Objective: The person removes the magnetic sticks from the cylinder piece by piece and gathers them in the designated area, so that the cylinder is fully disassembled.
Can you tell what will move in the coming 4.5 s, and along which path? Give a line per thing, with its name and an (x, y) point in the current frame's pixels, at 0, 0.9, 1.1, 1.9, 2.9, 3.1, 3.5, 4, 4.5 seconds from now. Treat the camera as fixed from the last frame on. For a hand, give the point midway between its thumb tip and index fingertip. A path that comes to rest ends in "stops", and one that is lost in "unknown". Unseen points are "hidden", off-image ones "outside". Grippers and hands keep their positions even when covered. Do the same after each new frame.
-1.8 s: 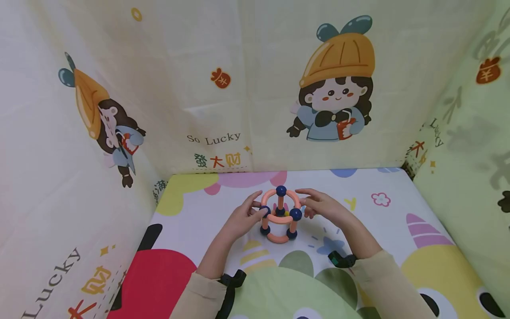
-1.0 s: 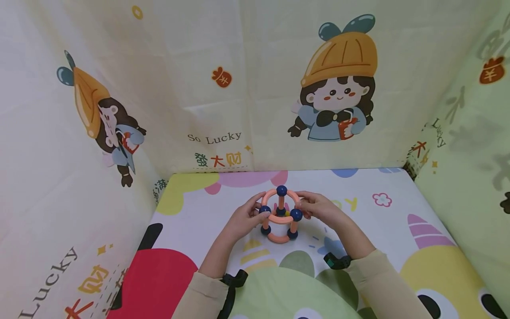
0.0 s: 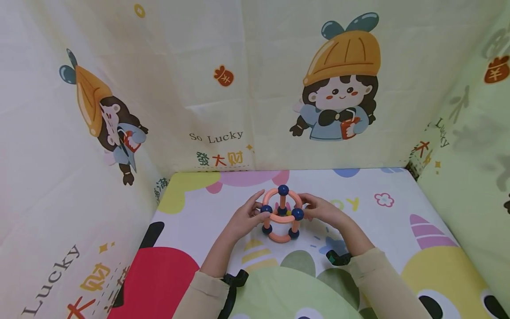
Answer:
curved pink magnetic stick: (296, 197) (296, 197) (296, 197) (302, 208) (298, 216) (298, 216) (298, 216) (298, 218) (298, 222)
dark blue magnetic ball: (283, 190) (283, 190) (283, 190) (292, 194) (296, 199) stops
straight pink magnetic stick: (283, 201) (283, 202) (283, 202) (290, 205) (293, 211) stops
curved pink magnetic stick: (269, 194) (269, 194) (270, 194) (275, 192) (281, 191) stops
curved pink magnetic stick: (281, 219) (281, 219) (282, 219) (275, 218) (266, 215) stops
left hand: (267, 203) (269, 229) (269, 230) (268, 225) (268, 216) (267, 215) (259, 198) (266, 197) (266, 197)
right hand: (296, 206) (292, 216) (292, 215) (296, 223) (296, 229) (297, 228) (305, 213) (297, 212) (297, 212)

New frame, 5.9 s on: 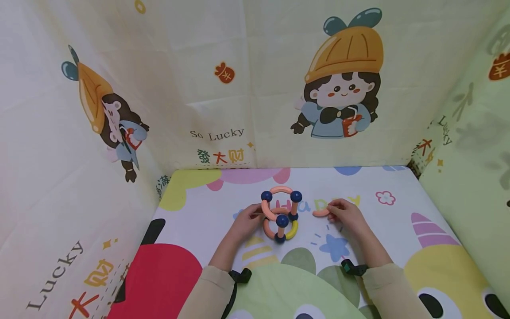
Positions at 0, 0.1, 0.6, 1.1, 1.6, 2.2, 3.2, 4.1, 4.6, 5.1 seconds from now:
curved pink magnetic stick: (267, 212) (267, 212) (267, 212) (267, 212) (267, 211) (267, 211) (263, 203) stops
left hand: (267, 209) (267, 210) (267, 212) (267, 213) (271, 213) (270, 213) (274, 212) (261, 200) (266, 205) (265, 205)
right hand: (330, 207) (330, 208) (329, 209) (306, 210) (293, 215) (293, 220) (294, 227) (298, 194) (292, 194) (291, 193)

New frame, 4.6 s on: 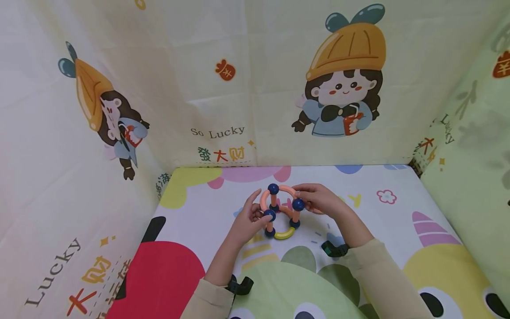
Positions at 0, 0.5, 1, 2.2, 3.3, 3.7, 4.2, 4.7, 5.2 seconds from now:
dark blue magnetic ball: (298, 205) (298, 203) (298, 203) (297, 203) (298, 198) (315, 191) (321, 198) (321, 202) (321, 203)
right hand: (293, 193) (292, 192) (292, 191) (301, 187) (295, 200) (312, 191) (321, 199) (321, 202) (321, 197)

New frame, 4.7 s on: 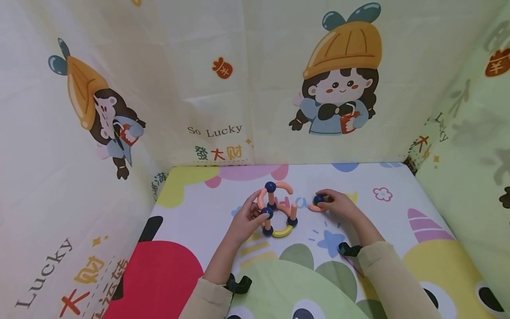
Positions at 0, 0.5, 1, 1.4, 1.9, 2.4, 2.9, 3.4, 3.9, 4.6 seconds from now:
straight pink magnetic stick: (293, 212) (293, 212) (293, 211) (293, 212) (293, 212) (293, 213) (293, 210) (297, 209) (319, 212) (322, 215)
left hand: (264, 203) (265, 204) (265, 204) (265, 202) (264, 203) (264, 205) (270, 226) stops
right hand: (318, 200) (318, 195) (298, 209) (292, 213) (292, 214) (292, 216) (293, 217) (301, 215) (324, 215) (329, 216)

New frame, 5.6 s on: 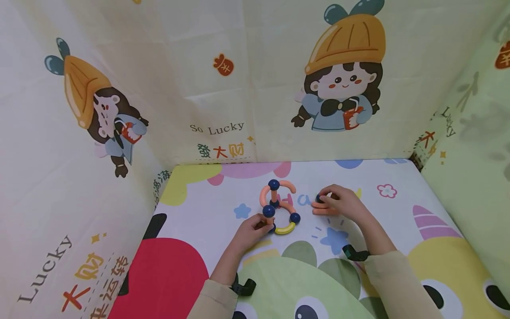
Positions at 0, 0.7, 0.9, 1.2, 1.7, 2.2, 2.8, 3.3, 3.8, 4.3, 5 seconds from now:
curved pink magnetic stick: (288, 184) (286, 183) (286, 183) (285, 183) (286, 184) (306, 195) (329, 211) (325, 221) (324, 220) (322, 219) (330, 219)
right hand: (321, 198) (284, 184) (280, 184) (278, 184) (280, 184) (303, 187) (334, 205) (334, 217) (333, 218) (329, 216) (294, 216)

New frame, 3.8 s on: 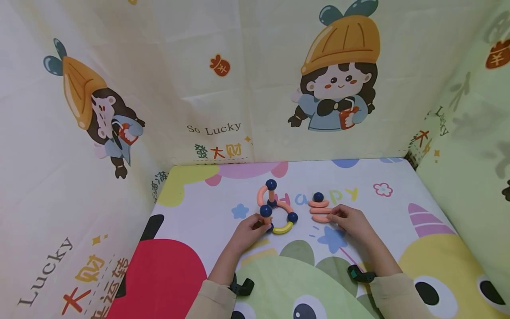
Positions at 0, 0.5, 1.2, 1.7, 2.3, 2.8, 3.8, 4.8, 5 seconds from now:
left hand: (271, 225) (271, 225) (266, 225) (254, 199) (264, 189) (266, 190) (265, 197) (267, 206) (270, 211)
right hand: (330, 217) (326, 215) (292, 215) stops

